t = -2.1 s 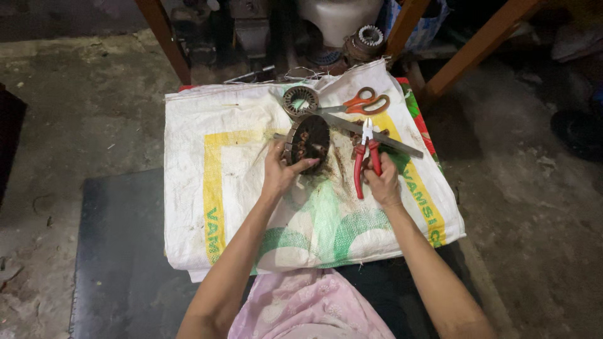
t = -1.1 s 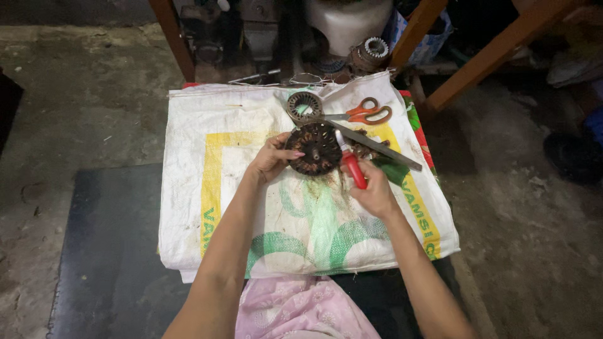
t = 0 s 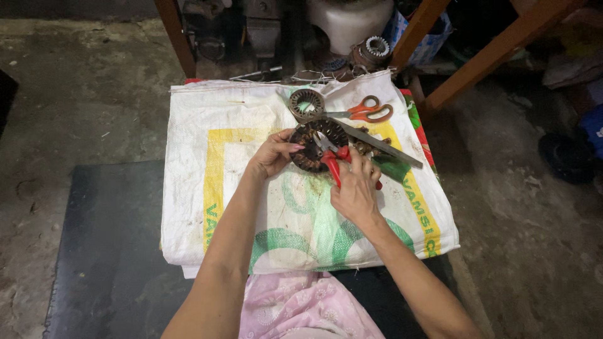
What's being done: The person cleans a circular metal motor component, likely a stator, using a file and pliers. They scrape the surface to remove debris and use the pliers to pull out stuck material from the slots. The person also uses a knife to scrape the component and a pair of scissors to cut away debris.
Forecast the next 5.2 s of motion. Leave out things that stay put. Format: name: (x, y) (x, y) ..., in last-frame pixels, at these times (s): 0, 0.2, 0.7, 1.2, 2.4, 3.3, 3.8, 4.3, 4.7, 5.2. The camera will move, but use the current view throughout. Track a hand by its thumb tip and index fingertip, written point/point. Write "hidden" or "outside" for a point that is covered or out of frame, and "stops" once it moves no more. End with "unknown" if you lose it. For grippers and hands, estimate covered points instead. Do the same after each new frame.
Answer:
red-handled pliers: (337, 158) (336, 158) (335, 157) (338, 155) (344, 156) (350, 151) (346, 149) (359, 137) (361, 133) (350, 136)
right hand: (337, 187)/(341, 162) (335, 188)/(341, 161) (345, 183)/(345, 168) (342, 181)/(347, 169) (346, 185)/(351, 166) (355, 171)/(365, 153) (351, 168)/(359, 156) (376, 160)/(378, 149) (378, 147)/(382, 142) (371, 151)/(373, 143)

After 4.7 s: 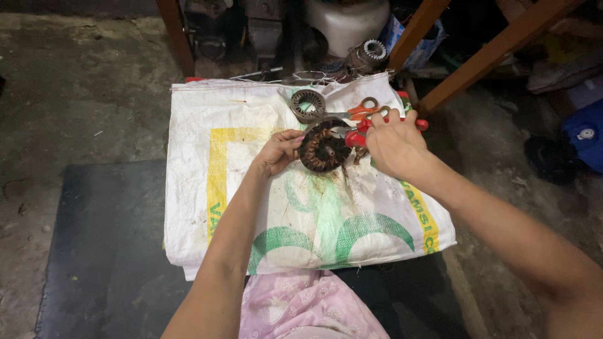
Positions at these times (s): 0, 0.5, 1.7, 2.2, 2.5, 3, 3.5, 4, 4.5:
red-handled pliers: (363, 134) (350, 136) (338, 130) (355, 136) (359, 138) (367, 135) (365, 180) (356, 186) (356, 186)
right hand: (381, 147)/(384, 142) (373, 150)/(375, 143) (365, 144)/(362, 139) (372, 144)/(374, 141) (379, 153)/(374, 143) (389, 153)/(389, 150) (361, 166)/(371, 173) (375, 147)/(379, 140) (380, 149)/(381, 149)

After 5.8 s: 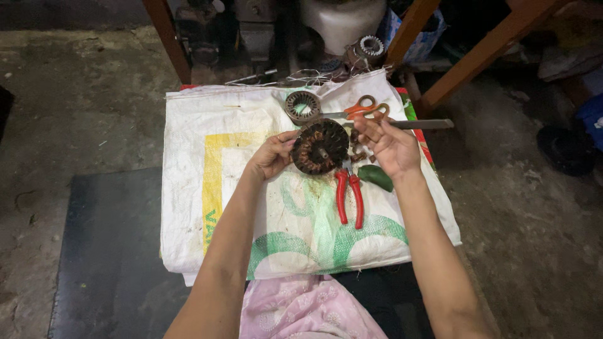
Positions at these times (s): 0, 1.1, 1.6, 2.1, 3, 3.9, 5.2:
long flat metal file: (400, 124) (398, 159) (399, 159) (384, 177) (408, 176) stops
left hand: (293, 144)/(300, 131) (293, 144)/(300, 133) (296, 143)/(303, 134) (315, 155)/(307, 140) stops
right hand: (384, 119)/(370, 113) (368, 143)/(363, 139) (363, 141)/(362, 138) (354, 155)/(353, 148) (374, 153)/(376, 150) (371, 153)/(373, 152) (370, 152)/(371, 150)

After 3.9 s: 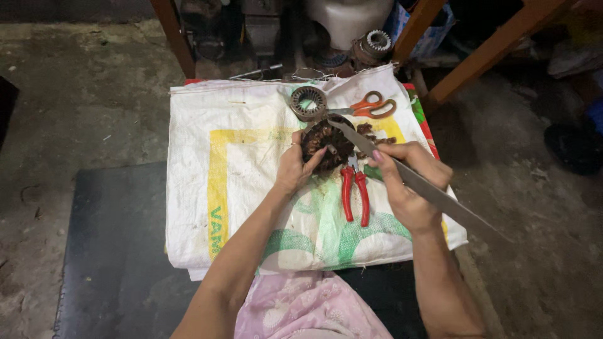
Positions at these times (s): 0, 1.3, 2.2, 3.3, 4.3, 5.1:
long flat metal file: (413, 178) (407, 172) (432, 144) (374, 155) stops
orange-handled scissors: (363, 108) (363, 108) (363, 108) (360, 110) (372, 118) (374, 173)
right hand: (376, 150)/(378, 149) (375, 149)/(376, 147) (433, 137)/(432, 141) (374, 124)/(363, 103) (382, 128)/(385, 108) (385, 182)/(371, 186)

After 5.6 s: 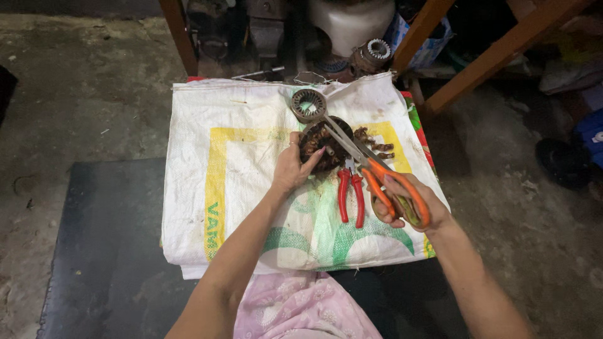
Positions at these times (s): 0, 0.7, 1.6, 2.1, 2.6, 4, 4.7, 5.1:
orange-handled scissors: (375, 171) (374, 169) (374, 162) (360, 161) (382, 165) (361, 165) (384, 128) (380, 136)
left hand: (321, 150)/(302, 136) (321, 150)/(303, 136) (324, 157)/(311, 133) (332, 163)/(322, 136) (325, 156)/(316, 135) (312, 144)/(311, 143) stops
right hand: (388, 177)/(370, 187) (384, 166)/(369, 185) (383, 159)/(372, 178) (356, 172)/(357, 176) (394, 170)/(380, 185) (362, 173)/(363, 180) (380, 140)/(392, 134) (392, 145)/(398, 134)

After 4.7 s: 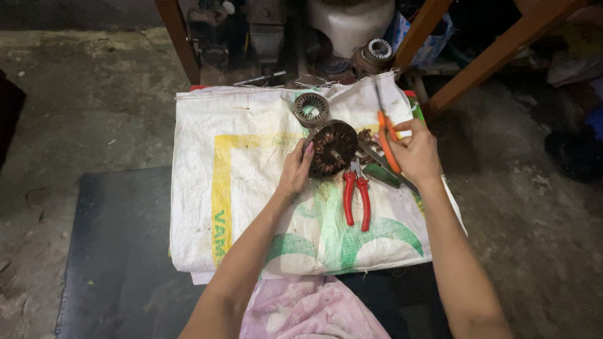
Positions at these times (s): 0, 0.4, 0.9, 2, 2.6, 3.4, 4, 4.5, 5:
red-handled pliers: (356, 191) (356, 191) (354, 189) (387, 195) (388, 175) (379, 171) (379, 182) (385, 182) (374, 172)
left hand: (312, 144)/(313, 146) (310, 146)/(311, 143) (308, 143)/(309, 144) (297, 140)/(308, 149) stops
right hand: (381, 139)/(394, 133) (394, 144)/(399, 132) (334, 186)/(361, 169) (381, 201)/(385, 178) (376, 186)/(379, 170) (372, 180)/(375, 170) (367, 183)/(376, 180) (373, 178)/(383, 172) (368, 173)/(372, 166)

